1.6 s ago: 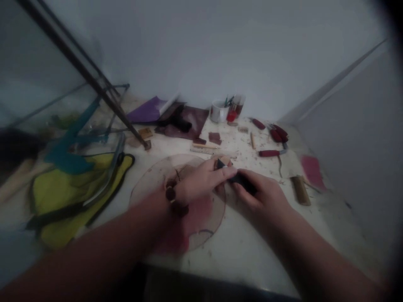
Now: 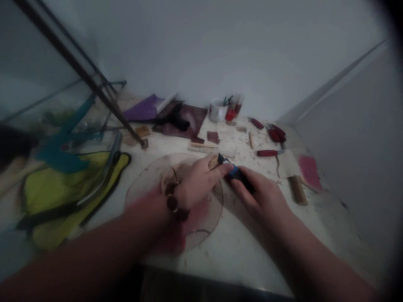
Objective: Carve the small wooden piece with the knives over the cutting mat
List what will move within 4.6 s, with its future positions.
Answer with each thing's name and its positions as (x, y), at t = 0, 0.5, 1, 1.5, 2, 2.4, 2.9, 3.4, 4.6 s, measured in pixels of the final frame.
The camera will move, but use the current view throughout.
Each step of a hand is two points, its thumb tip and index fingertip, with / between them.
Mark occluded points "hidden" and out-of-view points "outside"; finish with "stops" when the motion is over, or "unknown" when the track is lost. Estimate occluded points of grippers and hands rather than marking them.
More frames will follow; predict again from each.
blue and black utility knife: (239, 174) (241, 176) (240, 180) (241, 179) (254, 165) (244, 179) (243, 185) (242, 179) (246, 170)
small round wooden piece: (215, 163) (216, 165) (218, 166) (221, 167) (214, 164) (221, 168) (220, 169) (219, 166) (230, 167)
left hand: (232, 163)/(224, 171) (238, 174)/(229, 171) (240, 179)/(227, 175) (239, 180)/(226, 179) (236, 170)/(218, 174) (239, 180)/(232, 174) (239, 183)/(222, 178) (237, 177)/(222, 175) (239, 167)/(232, 175)
right hand: (235, 182)/(232, 173) (235, 184)/(232, 173) (233, 188)/(229, 183) (234, 187)/(231, 177) (245, 173)/(242, 170) (233, 187)/(229, 176) (233, 189)/(230, 183) (232, 186)/(230, 178) (246, 173)/(239, 180)

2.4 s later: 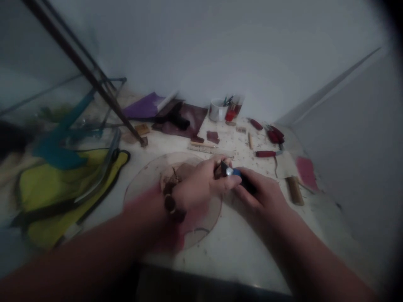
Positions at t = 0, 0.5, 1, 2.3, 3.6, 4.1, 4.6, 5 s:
blue and black utility knife: (243, 179) (242, 184) (241, 179) (245, 169) (245, 170) (248, 170) (246, 168) (247, 167)
small round wooden piece: (220, 168) (220, 168) (219, 165) (230, 167) (231, 168) (234, 169) (230, 165) (230, 165)
left hand: (239, 179)/(232, 174) (238, 182)/(221, 177) (237, 176)/(222, 174) (239, 166)/(232, 174) (245, 168)/(236, 177) (238, 168)/(237, 178) (229, 164)/(227, 173) (232, 163)/(227, 172)
right hand: (232, 187)/(228, 175) (233, 188)/(230, 182) (232, 186)/(230, 177) (245, 173)/(238, 179) (241, 175)/(237, 184) (243, 176)/(238, 176) (242, 172)/(236, 168) (242, 171)/(236, 168)

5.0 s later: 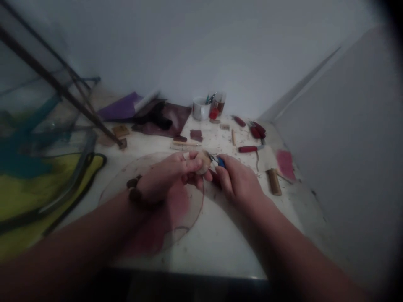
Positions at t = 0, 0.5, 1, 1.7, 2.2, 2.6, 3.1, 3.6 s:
blue and black utility knife: (222, 164) (241, 147) (224, 176) (225, 167) (220, 171) (222, 172) (221, 174) (223, 171)
small round wooden piece: (203, 163) (197, 164) (199, 163) (201, 165) (206, 168) (210, 170) stops
left hand: (204, 161)/(202, 170) (197, 165)/(196, 176) (202, 155)/(199, 172) (202, 155)/(199, 176) unknown
right hand: (217, 168)/(213, 165) (234, 150)/(231, 157) (225, 157)/(214, 163) (216, 170)/(212, 166) (206, 179)/(209, 166) (204, 181)/(220, 180) (204, 178)/(219, 183) (205, 177)/(223, 178)

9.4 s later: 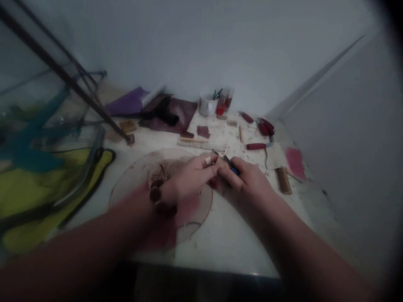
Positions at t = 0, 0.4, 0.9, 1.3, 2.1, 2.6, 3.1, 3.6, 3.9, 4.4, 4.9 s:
blue and black utility knife: (234, 168) (245, 183) (250, 175) (238, 178) (230, 171) (230, 172) (232, 170) (232, 174) (232, 175) (237, 171) (232, 174)
small round wooden piece: (222, 164) (217, 159) (213, 156) (210, 160) (207, 160) (206, 161) (207, 161) (208, 163) stops
left hand: (229, 168)/(223, 174) (228, 160)/(223, 162) (225, 157)/(220, 162) (219, 161)/(216, 165) (225, 167)/(217, 167) (231, 169)/(218, 171) (231, 168)/(219, 166) (233, 174)/(215, 174) (229, 179)/(216, 176) (230, 175)/(213, 175) (232, 176)/(215, 174)
right hand: (217, 170)/(231, 178) (233, 159)/(235, 167) (243, 148)/(244, 157) (235, 159)/(231, 177) (220, 175)/(219, 173) (219, 179)/(216, 175) (222, 176)/(222, 174) (221, 181)/(219, 175) (224, 183)/(218, 173) (226, 178)/(223, 171) (223, 182)/(220, 172)

